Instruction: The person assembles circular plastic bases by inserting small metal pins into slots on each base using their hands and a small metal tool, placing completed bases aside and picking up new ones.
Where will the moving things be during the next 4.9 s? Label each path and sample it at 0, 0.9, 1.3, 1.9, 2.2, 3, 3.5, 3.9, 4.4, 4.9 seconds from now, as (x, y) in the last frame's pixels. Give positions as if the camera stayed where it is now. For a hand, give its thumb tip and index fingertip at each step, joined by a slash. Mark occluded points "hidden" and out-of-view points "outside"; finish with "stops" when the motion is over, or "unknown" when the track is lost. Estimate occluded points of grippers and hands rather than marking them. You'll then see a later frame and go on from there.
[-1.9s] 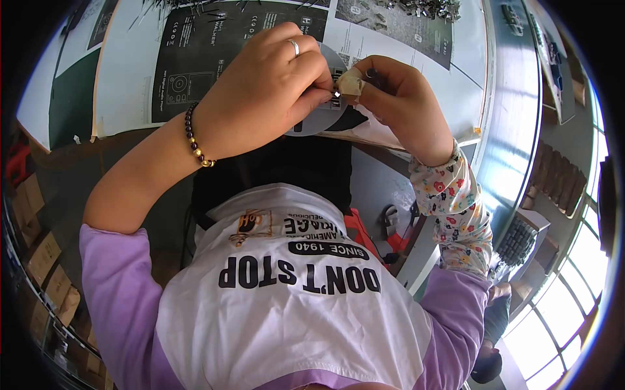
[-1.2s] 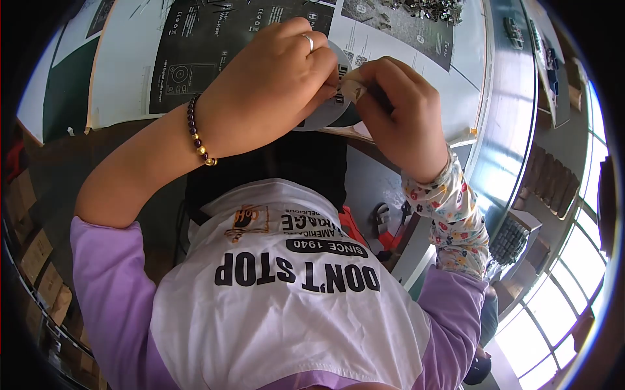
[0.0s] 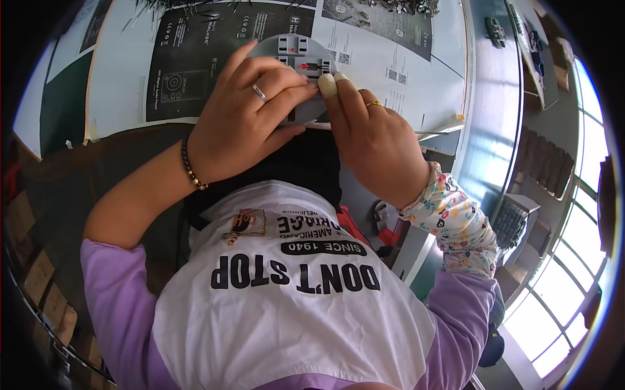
round grey plastic base: (293, 80) (297, 82) (295, 82) (293, 79) (289, 78) (504, 176) stops
round grey plastic base: (495, 31) (495, 31) (495, 31) (495, 31) (495, 31) (495, 31) (527, 63) (297, 68) (294, 73) (294, 73)
left hand: (291, 126)/(313, 92) (288, 129)/(319, 92) (290, 128)/(322, 90) (290, 127)/(321, 94) (287, 131)/(318, 97) (352, 36)/(373, 23) (419, 69)/(410, 50) (299, 43)/(301, 23) (324, 28)/(333, 9) (357, 23)/(363, 13)
right hand: (345, 119)/(325, 78) (439, 29)/(408, 79) (455, 68)/(418, 111) (414, 101)/(376, 131) (377, 100)/(345, 125) (514, 156)/(512, 164) (490, 69)/(494, 72) (416, 42)/(408, 21) (375, 32)/(370, 24) (381, 17)/(380, 8)

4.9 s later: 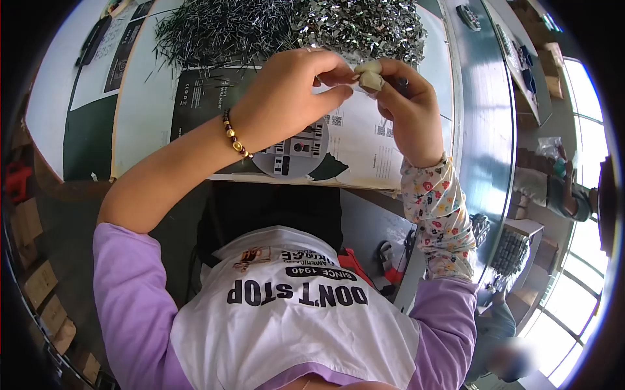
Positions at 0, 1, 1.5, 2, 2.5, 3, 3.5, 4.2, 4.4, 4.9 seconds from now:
round grey plastic base: (290, 141) (296, 143) (291, 146) (288, 148) (285, 147) (272, 144) (280, 141) (293, 143) stops
left hand: (341, 93)/(346, 82) (298, 158)/(295, 152) (295, 156)/(291, 151) (301, 154)/(292, 152) (300, 156)/(292, 152) (298, 153)/(297, 140) (241, 99)/(232, 90) (273, 114)/(294, 105) (296, 150)/(303, 138) (282, 144)/(288, 139)
right hand: (361, 84)/(360, 74) (340, 166)/(337, 154) (341, 162)/(335, 152) (338, 163)/(335, 149) (338, 162)/(330, 150) (334, 174)/(315, 147) (343, 175)/(320, 147) (380, 117)/(373, 107) (374, 150)/(370, 137) (378, 145)/(374, 135)

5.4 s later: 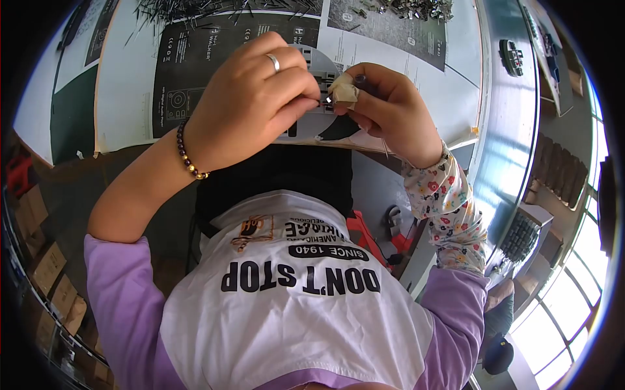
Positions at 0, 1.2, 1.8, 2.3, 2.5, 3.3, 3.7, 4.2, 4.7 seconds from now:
round grey plastic base: (298, 93) (291, 93) (292, 93) (292, 94) (293, 94) (284, 87) (517, 160) hidden hidden
round grey plastic base: (512, 58) (512, 58) (512, 58) (512, 58) (512, 58) (512, 58) (512, 58) (519, 134) (301, 84)
thin metal hand tool: (385, 144) hidden (341, 96) (320, 101) hidden hidden hidden hidden hidden
left hand: (305, 97)/(301, 90) (303, 128)/(310, 105) (297, 140)/(331, 118) (293, 137)/(325, 114) (291, 140)/(324, 117) (295, 144)/(307, 106) (351, 118)/(389, 84) (361, 134)/(377, 125) (298, 76)/(291, 46)
right hand: (345, 94)/(332, 87) (349, 130)/(335, 108) (487, 49)/(434, 103) (373, 25)/(341, 68) (332, 85)/(346, 101) (480, 110)/(420, 62) (521, 175)/(525, 162) (521, 116)/(521, 110) (373, 21)/(360, 7)

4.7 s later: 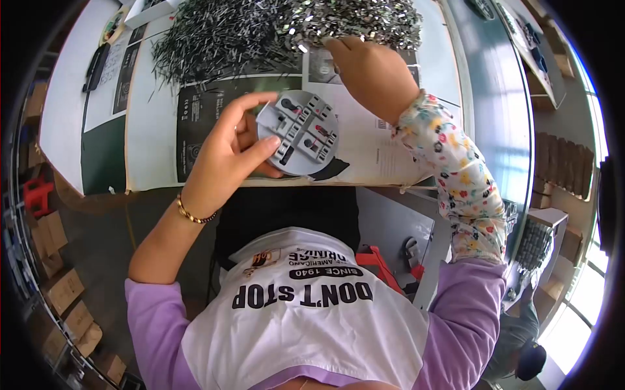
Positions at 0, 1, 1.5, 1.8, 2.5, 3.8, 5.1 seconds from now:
round grey plastic base: (298, 133) (287, 144) (293, 146) (289, 149) (271, 154) (282, 150) (292, 150)
left hand: (281, 133)/(276, 108) (291, 128)/(297, 116) (303, 162)/(294, 156) (303, 161)/(294, 159) (301, 164)/(297, 153) (276, 144)/(289, 134) (289, 152)/(291, 147)
right hand: (344, 69)/(331, 59) (341, 129)/(335, 115) (346, 166)/(338, 151) (340, 166)/(331, 152) (340, 176)/(321, 154) (359, 102)/(349, 89) (331, 153)/(325, 150)

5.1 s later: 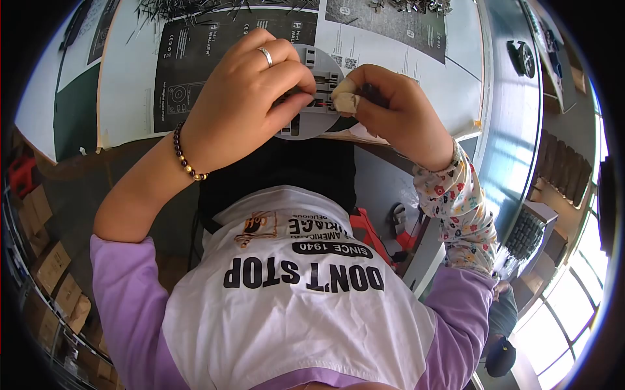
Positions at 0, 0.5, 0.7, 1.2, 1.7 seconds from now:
left hand: (295, 95)/(300, 88) (316, 99)/(310, 92) stops
right hand: (347, 102)/(339, 98) (347, 88)/(336, 89) (345, 91)/(335, 89) (355, 111)/(341, 95) (352, 117)/(337, 99)

